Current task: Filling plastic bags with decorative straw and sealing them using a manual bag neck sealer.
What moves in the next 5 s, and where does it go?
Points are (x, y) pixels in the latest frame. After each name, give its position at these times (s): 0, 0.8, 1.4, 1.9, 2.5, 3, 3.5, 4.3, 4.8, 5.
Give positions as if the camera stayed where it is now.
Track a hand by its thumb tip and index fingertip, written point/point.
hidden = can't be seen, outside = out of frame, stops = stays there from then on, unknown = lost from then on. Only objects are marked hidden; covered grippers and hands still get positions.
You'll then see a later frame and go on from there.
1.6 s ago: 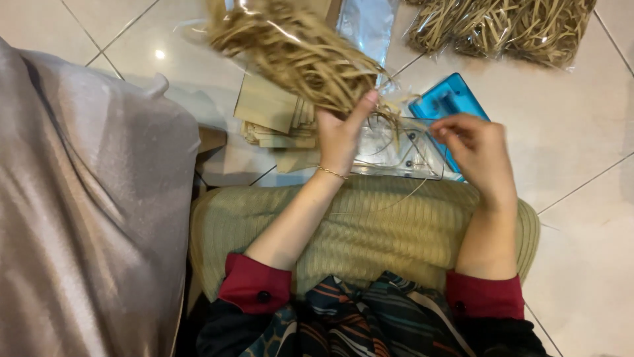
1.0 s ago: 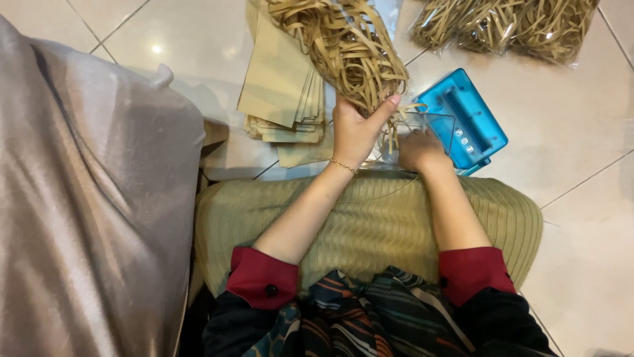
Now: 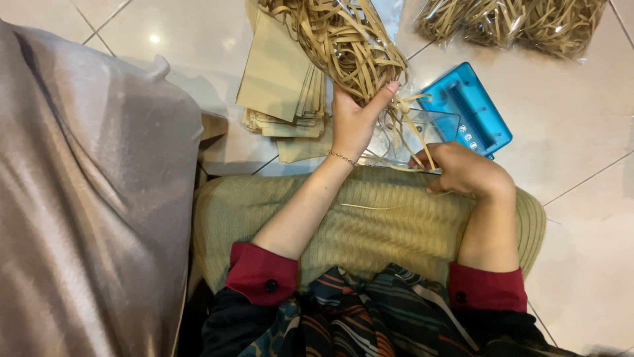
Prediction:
clear plastic bag of brown paper straw: (342, 45) (351, 53) (346, 52) (352, 55) (348, 64) (320, 61) (353, 63) (304, 54) stops
short brown paper strip: (411, 170) (408, 189) hidden hidden hidden hidden hidden hidden hidden hidden
left hand: (397, 82)/(364, 59) (392, 85)/(373, 66) (393, 84)/(371, 59) (420, 110)/(394, 78) (417, 108)/(392, 88) (398, 94)/(366, 78) (425, 119)/(397, 83) (385, 86)/(361, 63) (379, 84)/(351, 62) (381, 85)/(358, 64)
right hand: (426, 192)/(420, 168) (418, 233)/(422, 210) (408, 182)/(405, 192) (412, 125)/(402, 125) (419, 103)/(427, 114) (416, 126)/(414, 108) (423, 120)/(433, 113) (433, 131)/(431, 130) (372, 218)/(379, 223) (377, 210)/(379, 212)

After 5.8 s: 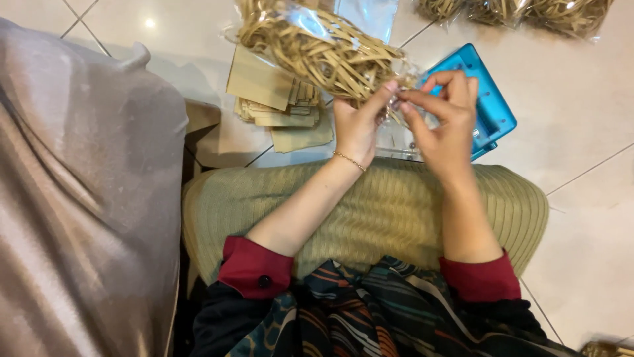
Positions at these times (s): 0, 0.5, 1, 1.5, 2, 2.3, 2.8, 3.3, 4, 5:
clear plastic bag of brown paper straw: (322, 52) (297, 45) (303, 41) (340, 54) (329, 49) (322, 50) (304, 53) (302, 47) (343, 57) (342, 72)
left hand: (395, 82)/(370, 68) (376, 70)/(368, 61) (385, 75)/(369, 58) (421, 102)/(398, 67) (413, 96)/(387, 70) (408, 90)/(383, 65) (391, 76)/(363, 59) (387, 70)/(362, 59) (426, 99)/(408, 79) (418, 115)/(408, 88)
right hand: (401, 101)/(399, 95) (380, 123)/(421, 97) (421, 101)/(426, 98) (446, 105)/(436, 84) (442, 97)/(434, 89) (439, 93)/(436, 91) (389, 115)/(400, 92) (401, 113)/(408, 101) (442, 94)/(445, 80) (424, 113)/(414, 101)

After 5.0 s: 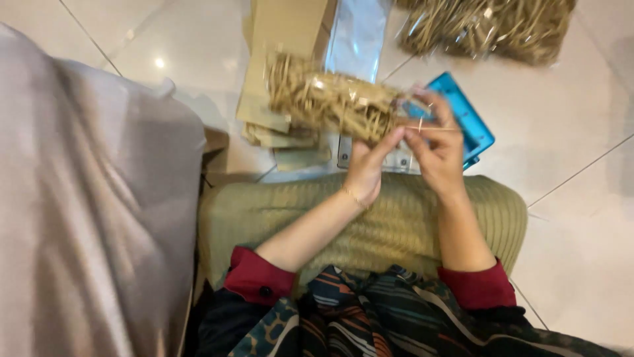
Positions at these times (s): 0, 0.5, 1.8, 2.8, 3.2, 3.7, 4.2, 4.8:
clear plastic bag of brown paper straw: (337, 99) (401, 332) outside outside outside outside (404, 356) outside
left hand: (402, 133)/(393, 112) outside outside outside/(430, 348) outside/(422, 341) (420, 355)/(417, 345) outside/(420, 347) (415, 354)/(412, 340)
right hand: (406, 130)/(398, 121) (486, 339)/(467, 322) outside outside outside outside (434, 352)/(431, 340) outside

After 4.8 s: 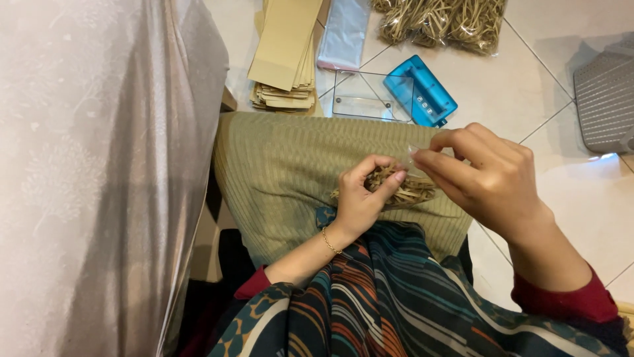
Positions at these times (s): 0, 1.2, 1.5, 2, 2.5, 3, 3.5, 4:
left hand: (402, 173)/(399, 168) (410, 161)/(403, 158) (393, 155)/(383, 154) (401, 165)/(393, 161) (399, 162)/(393, 161) (396, 159)/(391, 156) (390, 157)/(392, 158) (396, 162)/(398, 151)
right hand: (421, 151)/(419, 154) (443, 176)/(426, 132) (448, 172)/(457, 125) (415, 170)/(422, 153) (409, 177)/(406, 167) (420, 174)/(426, 164) (425, 175)/(427, 165) (411, 168)/(425, 163)

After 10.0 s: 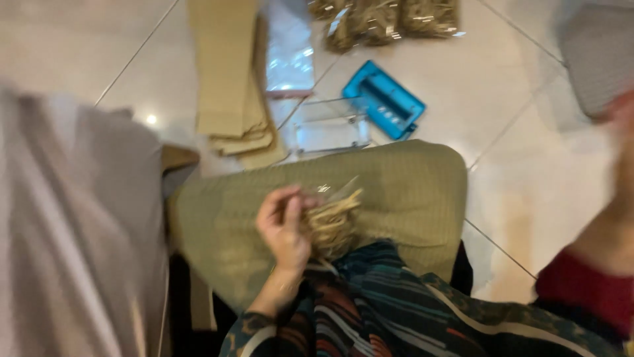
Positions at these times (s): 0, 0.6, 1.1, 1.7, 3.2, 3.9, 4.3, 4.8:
clear plastic bag of brown paper straw: (332, 223) (318, 284) (319, 301) (317, 288) (326, 279) (319, 262) (315, 256) (316, 250)
left hand: (295, 200)/(296, 190) (300, 264)/(300, 251) (296, 283)/(300, 275) (303, 272)/(305, 262) (301, 265)/(307, 257) (300, 244)/(307, 247) (291, 235)/(293, 255) (306, 231)/(292, 196)
right hand: (560, 134)/(564, 135) (322, 289)/(334, 267) (332, 288)/(335, 282) (328, 277)/(339, 273) (348, 262)/(363, 259) (364, 220)/(372, 212) (365, 216)/(361, 227) (345, 218)/(362, 204)

